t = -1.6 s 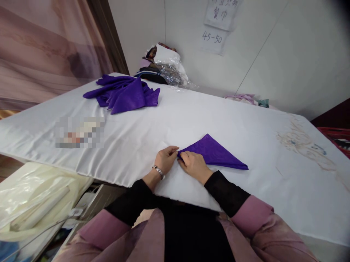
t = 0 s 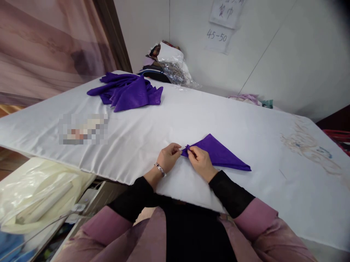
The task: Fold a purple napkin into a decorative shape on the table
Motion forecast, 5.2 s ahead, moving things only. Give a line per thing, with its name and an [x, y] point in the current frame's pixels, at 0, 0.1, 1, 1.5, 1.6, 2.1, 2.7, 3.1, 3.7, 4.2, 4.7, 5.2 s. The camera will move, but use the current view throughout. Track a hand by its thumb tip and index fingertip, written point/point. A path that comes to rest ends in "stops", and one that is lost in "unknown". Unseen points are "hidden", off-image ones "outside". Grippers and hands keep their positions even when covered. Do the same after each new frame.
purple cloth napkin: [214, 154] [214, 154] [213, 152] [212, 153] [212, 151] [212, 151] [214, 150] [211, 150] stops
left hand: [182, 152]/[181, 149] [182, 151]/[181, 148] [184, 154]/[181, 154] [176, 155]/[180, 154] [176, 155]/[180, 154] [176, 156]/[179, 154] [181, 162]/[193, 154] [188, 172]/[190, 155] stops
right hand: [190, 152]/[188, 153] [189, 153]/[187, 154] [183, 158]/[183, 157] [190, 160]/[186, 158] [197, 158]/[192, 157] [191, 174]/[189, 155] [189, 174]/[188, 154] [191, 174]/[193, 153] [246, 167]/[242, 158] [246, 162]/[241, 162] [248, 163]/[246, 164] [247, 166]/[243, 164]

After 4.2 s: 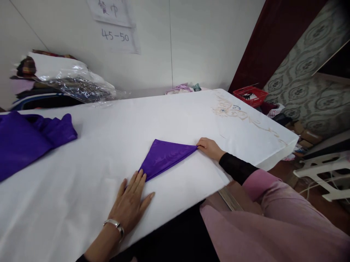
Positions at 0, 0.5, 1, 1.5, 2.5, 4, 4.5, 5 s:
left hand: [152, 194]/[147, 174] [152, 195]/[147, 174] [152, 195]/[147, 173] [151, 195]/[147, 173] [152, 195]/[147, 174] [151, 173]/[151, 172] [159, 171]/[161, 169] [159, 172]/[160, 172]
right hand: [198, 146]/[196, 148] [199, 146]/[199, 147] [200, 149]/[197, 149] [200, 146]/[200, 148] [201, 147]/[198, 149] [195, 149]/[194, 148] [191, 155]/[187, 155] [189, 156]/[187, 157]

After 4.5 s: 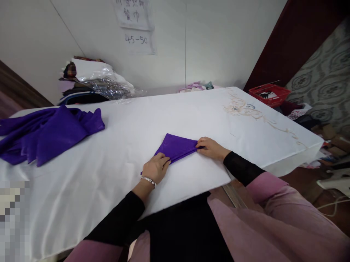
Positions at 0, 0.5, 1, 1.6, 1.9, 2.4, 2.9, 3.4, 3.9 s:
left hand: [169, 161]/[171, 159] [169, 161]/[170, 162] [170, 162]/[169, 166] [167, 162]/[169, 163] [169, 163]/[170, 163] [168, 165]/[167, 166] [157, 169]/[169, 163] stops
right hand: [199, 150]/[195, 149] [197, 150]/[195, 151] [199, 151]/[198, 150] [199, 149]/[197, 151] [199, 150]/[195, 151] [196, 151]/[195, 155] [192, 151]/[187, 151] [191, 165]/[185, 152] [205, 148]/[200, 146]

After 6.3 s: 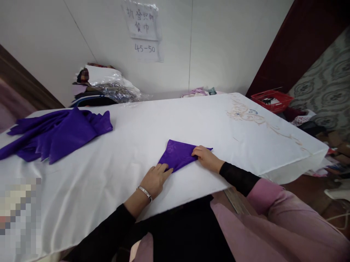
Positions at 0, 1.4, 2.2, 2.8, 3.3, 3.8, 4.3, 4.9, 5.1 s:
purple cloth napkin: [176, 154] [195, 150] [190, 165] [190, 164] [190, 166] [192, 166] [193, 168] stops
left hand: [160, 176]/[173, 170] [191, 161]/[205, 157] [180, 168]/[180, 158] [179, 163]/[178, 161] [203, 150]/[200, 152] [204, 153]/[203, 145] [204, 154]/[202, 146] [199, 154]/[200, 151] [198, 155]/[201, 151]
right hand: [200, 156]/[191, 158] [182, 159]/[182, 161] [194, 164]/[189, 166] [197, 159]/[193, 159] [195, 159]/[191, 159] [197, 161]/[194, 162] [202, 151]/[206, 156] [207, 154]/[207, 157] [207, 154]/[209, 156]

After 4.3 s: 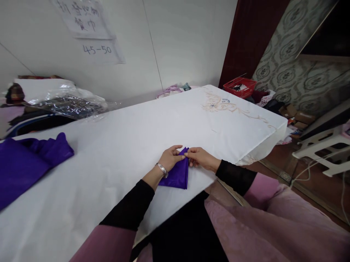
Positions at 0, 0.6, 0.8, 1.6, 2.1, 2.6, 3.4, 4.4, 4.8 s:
left hand: [185, 156]/[183, 147] [182, 156]/[182, 153] [181, 157]/[183, 153] [194, 176]/[190, 161] [194, 176]/[190, 161] [185, 165]/[185, 156] [187, 167]/[190, 156] [170, 181]/[160, 168] [166, 172]/[165, 164]
right hand: [183, 154]/[188, 158] [189, 154]/[189, 157] [189, 154]/[192, 156] [189, 152]/[189, 149] [190, 148]/[191, 147] [188, 148]/[189, 151] [190, 148]/[188, 148] [184, 169]/[180, 151] [183, 169]/[180, 151]

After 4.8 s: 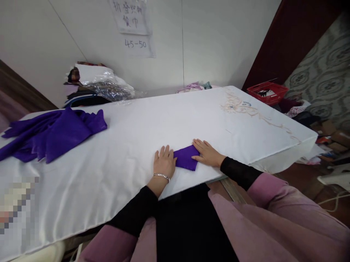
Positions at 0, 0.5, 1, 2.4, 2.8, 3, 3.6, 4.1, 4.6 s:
left hand: [176, 157]/[177, 150] [183, 162]/[178, 152] [190, 165]/[185, 150] [192, 184]/[195, 171] [174, 162]/[175, 158] [169, 158]/[168, 162] [157, 158]/[159, 159] [192, 177]/[187, 157] [171, 164]/[177, 157]
right hand: [192, 158]/[191, 142] [192, 158]/[192, 143] [194, 157]/[191, 143] [198, 149]/[191, 144] [198, 149]/[191, 144] [198, 149]/[191, 144] [196, 152]/[191, 144] [196, 152]/[191, 144] [204, 153]/[192, 144]

